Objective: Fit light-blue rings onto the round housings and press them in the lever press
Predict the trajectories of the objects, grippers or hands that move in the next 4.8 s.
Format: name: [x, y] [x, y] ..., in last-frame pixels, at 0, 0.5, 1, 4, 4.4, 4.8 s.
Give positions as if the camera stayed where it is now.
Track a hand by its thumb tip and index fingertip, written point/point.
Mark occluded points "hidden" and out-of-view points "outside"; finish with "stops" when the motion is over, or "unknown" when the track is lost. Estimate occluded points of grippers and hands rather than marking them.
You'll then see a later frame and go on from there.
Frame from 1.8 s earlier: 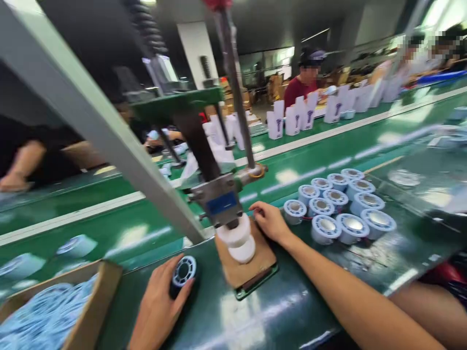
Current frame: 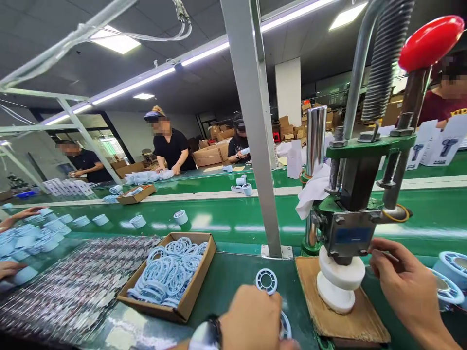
press lever with red knob: [407, 117] [407, 117] [407, 117] hidden hidden [398, 137]
light-blue round housing: [283, 329] [299, 326] outside [342, 284] [336, 279] [340, 292]
light-blue round housing: [180, 217] [180, 217] [180, 217] [180, 217] [180, 217] [199, 218]
light-blue spoked ring: [266, 281] [268, 279] [263, 312] [341, 276] [337, 273] [341, 285]
left hand: [297, 342]/[272, 310] [269, 295]/[276, 269] [260, 329]/[265, 286] [355, 299]/[332, 248] [350, 295]/[334, 257] [228, 195]/[223, 179]
right hand: [373, 254]/[369, 246] [331, 325]/[313, 302] outside/[295, 334] unknown

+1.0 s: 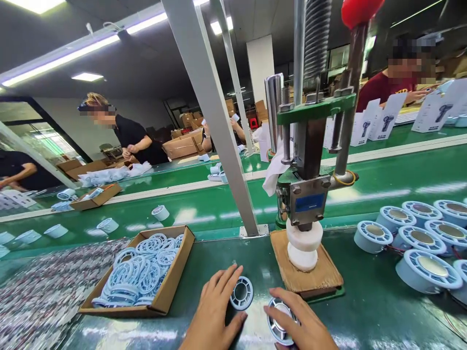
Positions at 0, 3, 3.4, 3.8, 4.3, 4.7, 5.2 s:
press lever with red knob: [350, 87] hidden hidden [342, 110] [342, 112] [342, 114] [350, 94]
light-blue round housing: [281, 321] [305, 253] [300, 249] [302, 260] stops
light-blue round housing: [160, 212] [160, 212] [160, 212] [175, 213] [191, 215] [245, 270] [249, 266]
light-blue spoked ring: [241, 293] [303, 246] [300, 244] [302, 254] stops
left hand: [239, 309]/[241, 269] [316, 262]/[297, 223] [312, 260]/[299, 230] [196, 187]/[188, 171] [202, 210]/[198, 207] [253, 260]/[238, 254] [150, 239]/[143, 244]

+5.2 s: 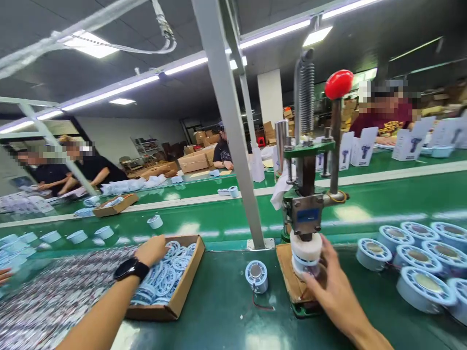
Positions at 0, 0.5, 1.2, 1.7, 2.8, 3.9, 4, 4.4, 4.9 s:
light-blue round housing: [306, 264] [336, 254] [358, 265] stops
light-blue round housing: [256, 276] [256, 276] [258, 279] [288, 336] [303, 258] [306, 261] [305, 259] [304, 260] [328, 254]
light-blue spoked ring: [306, 259] [339, 251] [360, 261] stops
light-blue spoked ring: hidden [232, 296] [240, 306] [287, 328] [303, 252] [306, 256] [305, 254] [304, 255] [328, 249]
left hand: [170, 242]/[164, 246] [230, 299]/[237, 291] [242, 312]/[237, 286] [282, 349]/[282, 293] [309, 260]/[303, 236] [316, 268]/[305, 241] [315, 267]/[306, 243] [313, 267]/[304, 242] [315, 276]/[310, 243]
right hand: [308, 266]/[323, 235] [333, 259]/[333, 234] [258, 296]/[248, 273] outside/[288, 300] [346, 45]/[313, 69] unknown

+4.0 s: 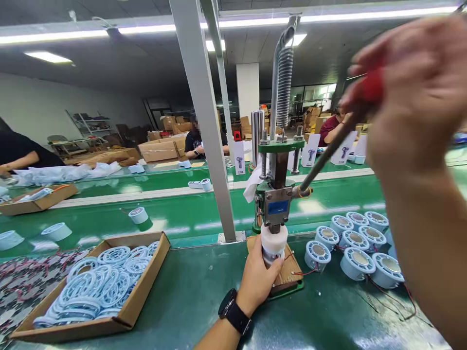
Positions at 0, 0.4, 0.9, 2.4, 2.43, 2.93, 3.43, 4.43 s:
light-blue round housing: [273, 253] [272, 254] [292, 246] [316, 255] stops
light-blue round housing: [138, 215] [138, 215] [138, 215] [138, 215] [138, 215] [158, 213] [167, 215] [243, 311]
light-blue spoked ring: [273, 248] [272, 249] [292, 241] [317, 251] stops
left hand: [281, 259]/[274, 238] [279, 260]/[272, 237] [281, 268]/[278, 237] [123, 259]/[127, 255] [124, 259]/[128, 256] [162, 214]/[158, 215] [173, 218]/[170, 215] [202, 307]/[211, 292]

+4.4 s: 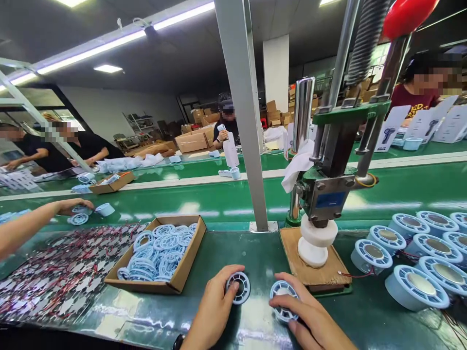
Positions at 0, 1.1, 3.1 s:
press lever with red knob: [383, 92] [383, 92] outside
light-blue round housing: [284, 299] [289, 314] [315, 250]
light-blue spoked ring: [238, 287] [290, 314] [312, 241]
left hand: [238, 283]/[245, 271] [284, 338]/[280, 281] [321, 252]/[308, 225]
right hand: [295, 324]/[270, 310] [294, 333]/[293, 292] unknown

